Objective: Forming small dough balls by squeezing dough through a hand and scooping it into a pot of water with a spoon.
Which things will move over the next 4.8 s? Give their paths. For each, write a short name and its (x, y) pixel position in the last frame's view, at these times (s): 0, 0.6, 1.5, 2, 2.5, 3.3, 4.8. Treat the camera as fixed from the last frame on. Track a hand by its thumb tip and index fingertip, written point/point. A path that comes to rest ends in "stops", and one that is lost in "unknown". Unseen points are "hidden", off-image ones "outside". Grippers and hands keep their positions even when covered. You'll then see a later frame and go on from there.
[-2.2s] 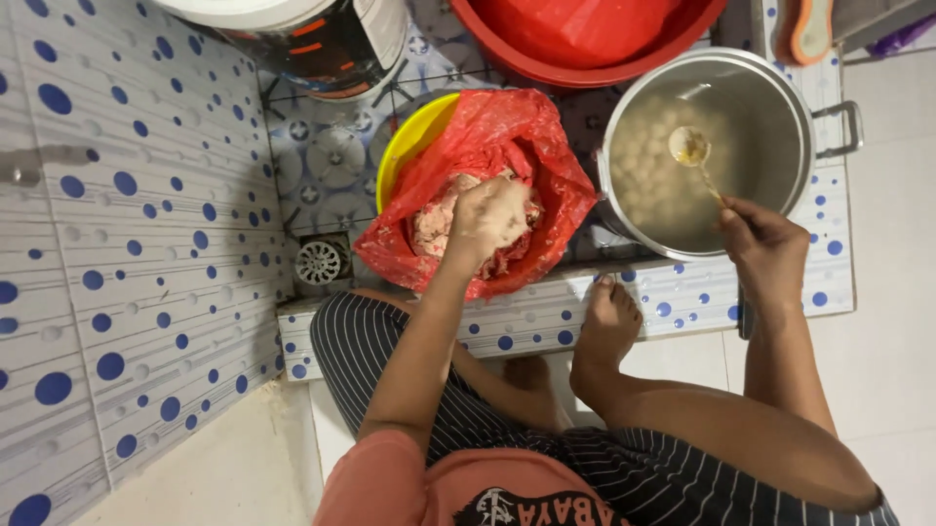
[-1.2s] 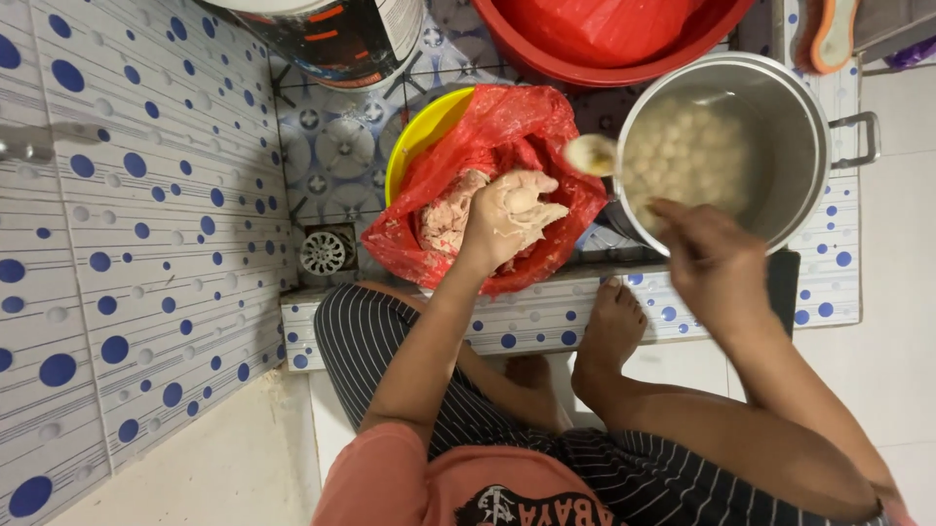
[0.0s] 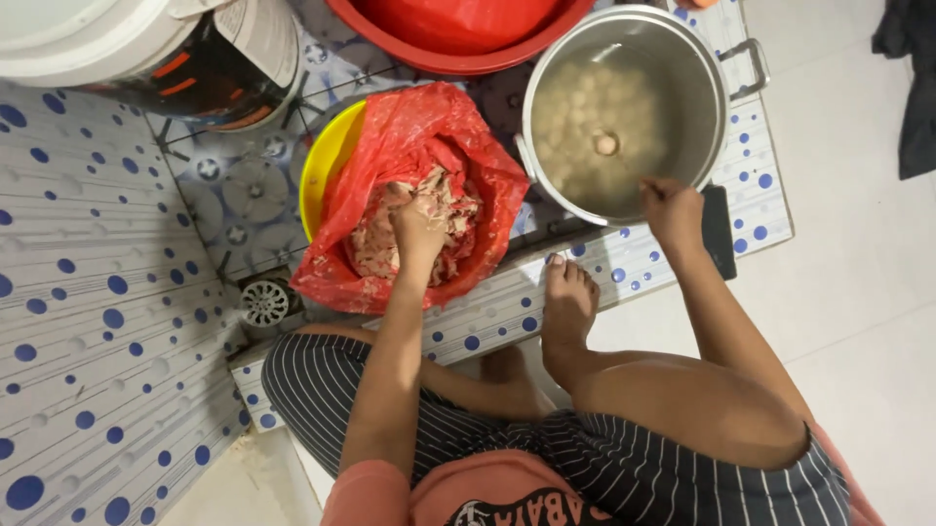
gold spoon: (620, 159) (496, 242) (474, 188) (474, 266) (607, 259) (794, 334) (494, 207)
handful of pale dough: (430, 212) (443, 244) (398, 223) (392, 225) (386, 258) (407, 268) (428, 248)
left hand: (441, 207)/(435, 204) (429, 210)/(437, 227) (409, 213)/(396, 215) (376, 205)/(379, 214) (398, 237)/(387, 232) (442, 233)/(413, 234) (437, 224)/(431, 224)
right hand: (643, 189)/(639, 179) (530, 253)/(520, 249) (520, 230)/(508, 215) (532, 281)/(514, 272) (646, 306)/(639, 288) (814, 385)/(817, 362) (545, 251)/(533, 235)

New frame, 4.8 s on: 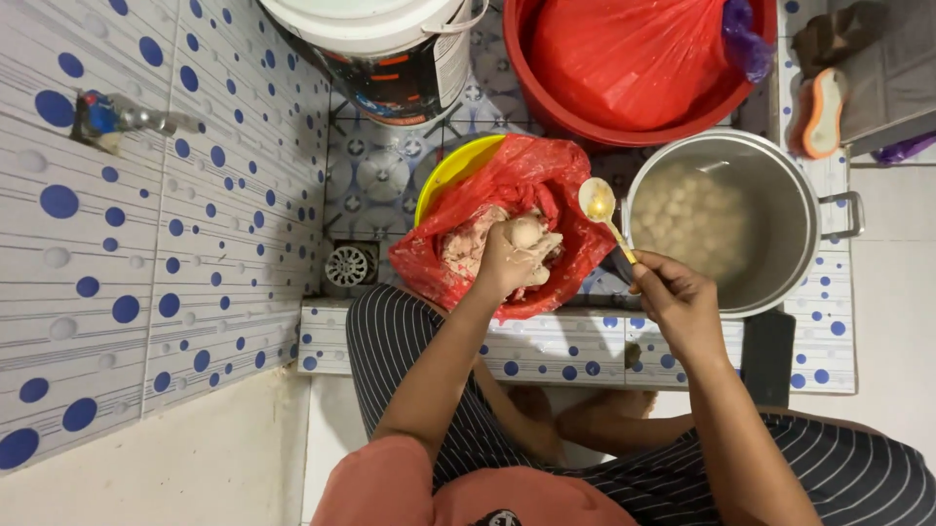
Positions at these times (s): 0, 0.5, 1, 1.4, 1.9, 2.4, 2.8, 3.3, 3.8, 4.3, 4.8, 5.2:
gold spoon: (608, 221) (600, 222) (561, 231) (558, 259) (696, 270) (574, 276) (562, 290) (591, 289) (451, 290) (644, 244) (682, 242) (675, 246)
handful of pale dough: (531, 244) (539, 242) (533, 244) (517, 241) (518, 233) (529, 254) (543, 255) (504, 244) (505, 243) (523, 245) (525, 250) (529, 253)
small dough ball: (525, 232) (535, 234) (528, 229) (543, 242) hidden hidden hidden hidden hidden hidden hidden hidden
left hand: (547, 227)/(542, 226) (568, 235)/(560, 217) (550, 255)/(551, 236) (540, 247)/(536, 239) (540, 232)/(529, 236) (541, 213)/(532, 227) (568, 259)/(561, 248) (524, 232)/(504, 235) (509, 239)/(509, 229) (522, 225)/(528, 234) (550, 255)/(535, 237) (540, 238)/(543, 225)
right hand: (639, 269)/(632, 254) (634, 267)/(627, 251) (602, 271)/(588, 256) (595, 291)/(587, 279) (715, 295)/(713, 289) (601, 308)/(596, 297) (575, 306)/(568, 299) (625, 328)/(619, 316) (529, 307)/(511, 304) (660, 299)/(657, 287) (688, 296)/(683, 285) (681, 298)/(676, 287)

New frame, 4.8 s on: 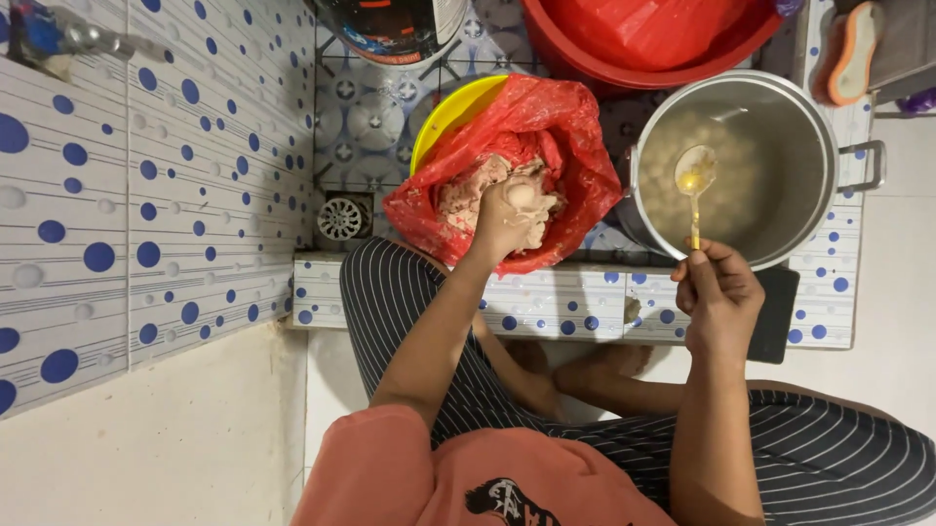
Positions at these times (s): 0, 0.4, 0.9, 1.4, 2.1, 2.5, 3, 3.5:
gold spoon: (695, 194) (687, 199) (673, 199) (594, 194) (549, 210) (650, 208) (708, 172) (562, 233)
small dough ball: (521, 193) (521, 192) (522, 191) (527, 194) (525, 192) (643, 180) hidden hidden
left hand: (551, 208)/(536, 189) (542, 190)/(545, 176) (559, 206)/(541, 199) (564, 212)/(553, 185) (548, 204)/(544, 191) (546, 200)/(537, 194) (525, 210)/(531, 195) (540, 177)/(528, 167)
right hand: (698, 253)/(692, 241) (690, 254)/(685, 243) (680, 255)/(674, 244) (632, 243)/(625, 230) (575, 240)/(566, 232) (677, 240)/(673, 234) (706, 224)/(702, 213) (583, 258)/(572, 250)

